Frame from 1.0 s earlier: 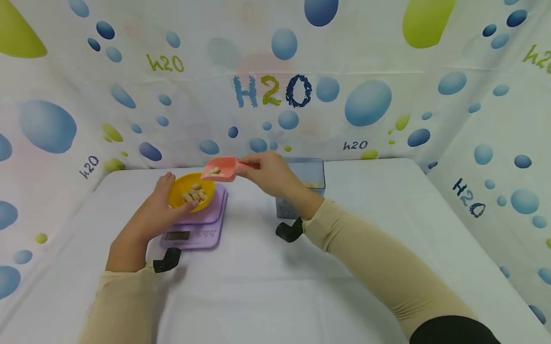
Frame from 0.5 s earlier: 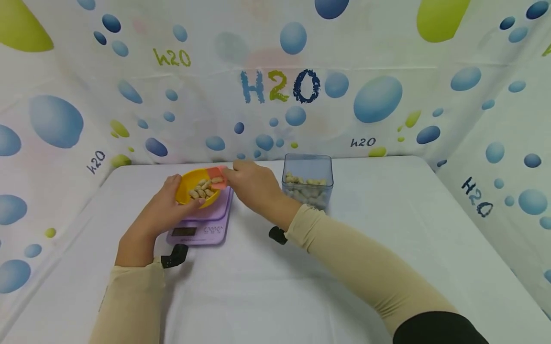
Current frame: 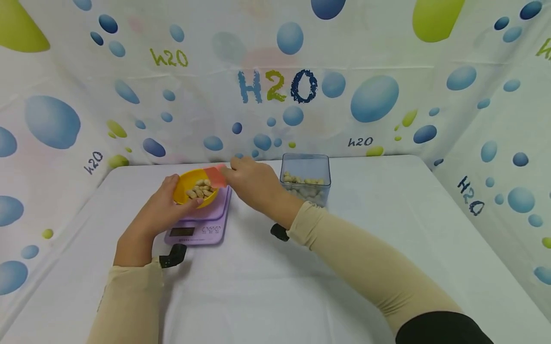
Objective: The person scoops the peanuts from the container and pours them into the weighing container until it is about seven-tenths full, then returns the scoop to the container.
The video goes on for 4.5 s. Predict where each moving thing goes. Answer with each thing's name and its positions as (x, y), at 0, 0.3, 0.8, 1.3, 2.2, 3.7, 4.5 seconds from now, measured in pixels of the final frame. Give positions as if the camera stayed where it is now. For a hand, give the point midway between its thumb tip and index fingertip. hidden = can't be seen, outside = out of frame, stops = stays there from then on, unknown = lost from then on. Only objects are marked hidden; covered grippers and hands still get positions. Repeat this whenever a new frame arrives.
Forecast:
pink plastic scoop: (217, 177) (246, 161) (313, 163) (304, 171) (302, 176) (310, 174) (315, 168)
scoopful of peanuts: hidden hidden hidden hidden hidden (301, 178) (308, 168)
right hand: (219, 173) (249, 162) (315, 164) (304, 171) (304, 175) (310, 177) (320, 169)

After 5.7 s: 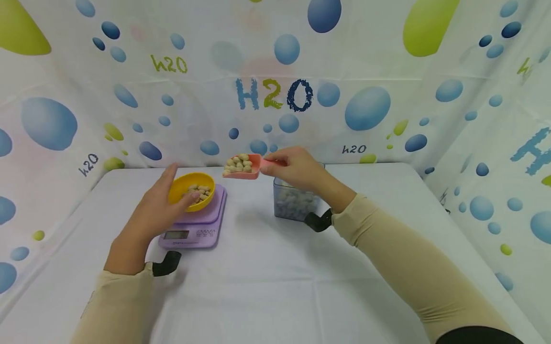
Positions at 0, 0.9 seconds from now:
pink plastic scoop: (245, 167) (202, 186)
scoopful of peanuts: (238, 164) (195, 187)
right hand: (254, 167) (204, 190)

